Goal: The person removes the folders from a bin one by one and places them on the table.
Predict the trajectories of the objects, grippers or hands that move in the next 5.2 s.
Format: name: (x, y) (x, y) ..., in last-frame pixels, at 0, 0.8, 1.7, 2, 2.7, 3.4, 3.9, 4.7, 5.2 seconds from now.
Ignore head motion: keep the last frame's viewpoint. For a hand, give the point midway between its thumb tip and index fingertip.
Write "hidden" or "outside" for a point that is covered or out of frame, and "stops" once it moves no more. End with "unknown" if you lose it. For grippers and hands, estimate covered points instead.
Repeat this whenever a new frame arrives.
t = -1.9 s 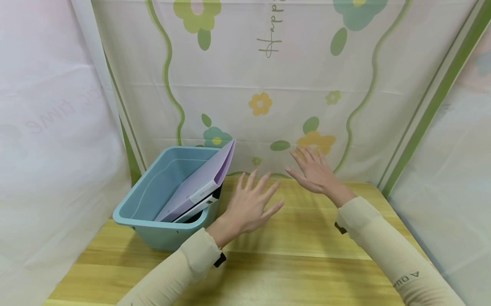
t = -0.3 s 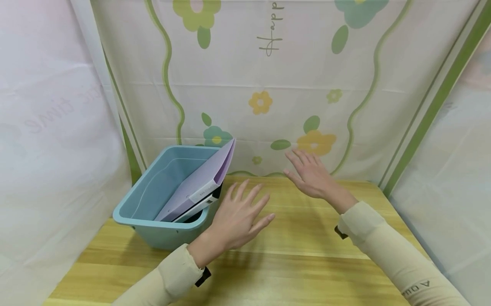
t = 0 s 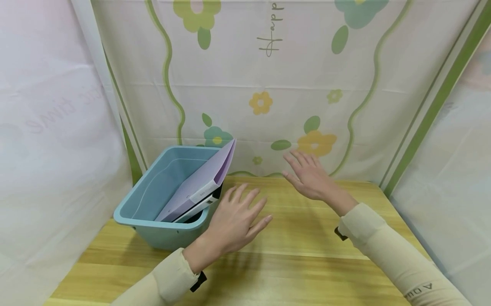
left hand: (269, 210) (258, 215) (241, 212) (232, 209) (214, 206) (204, 211) (194, 213) (180, 219) (175, 220)
right hand: (285, 165) (281, 168) (277, 171) (274, 172) (270, 174) (266, 175) (262, 175) (257, 175) (255, 173)

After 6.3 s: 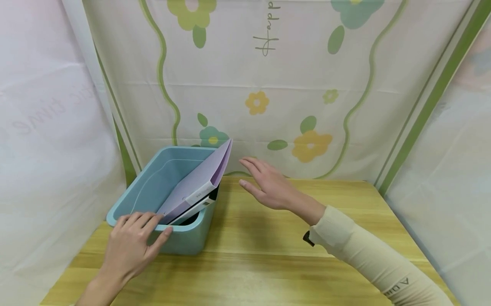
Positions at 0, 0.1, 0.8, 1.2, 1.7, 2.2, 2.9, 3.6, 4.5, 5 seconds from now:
light purple folder: (196, 183) (196, 183) (196, 183) (196, 183) (196, 183) (194, 182) (190, 181) (187, 179) (183, 178) (178, 178)
left hand: (164, 227) (164, 227) (159, 232) stops
right hand: (239, 171) (238, 171) (228, 171) (225, 171) (224, 171) (217, 170) (209, 163) (195, 164) (190, 160) (187, 157)

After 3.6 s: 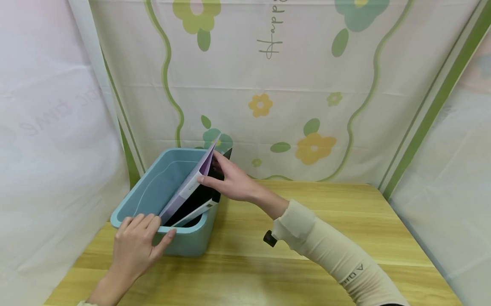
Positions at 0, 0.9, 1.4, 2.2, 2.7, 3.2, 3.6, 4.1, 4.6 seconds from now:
light purple folder: (190, 181) (186, 180) (182, 179) (181, 180) (178, 180) (177, 177) (178, 175) (181, 174) (185, 172)
right hand: (199, 165) (193, 161) (191, 159) (186, 162) (179, 164) (175, 162) (173, 167) (183, 156) (192, 153)

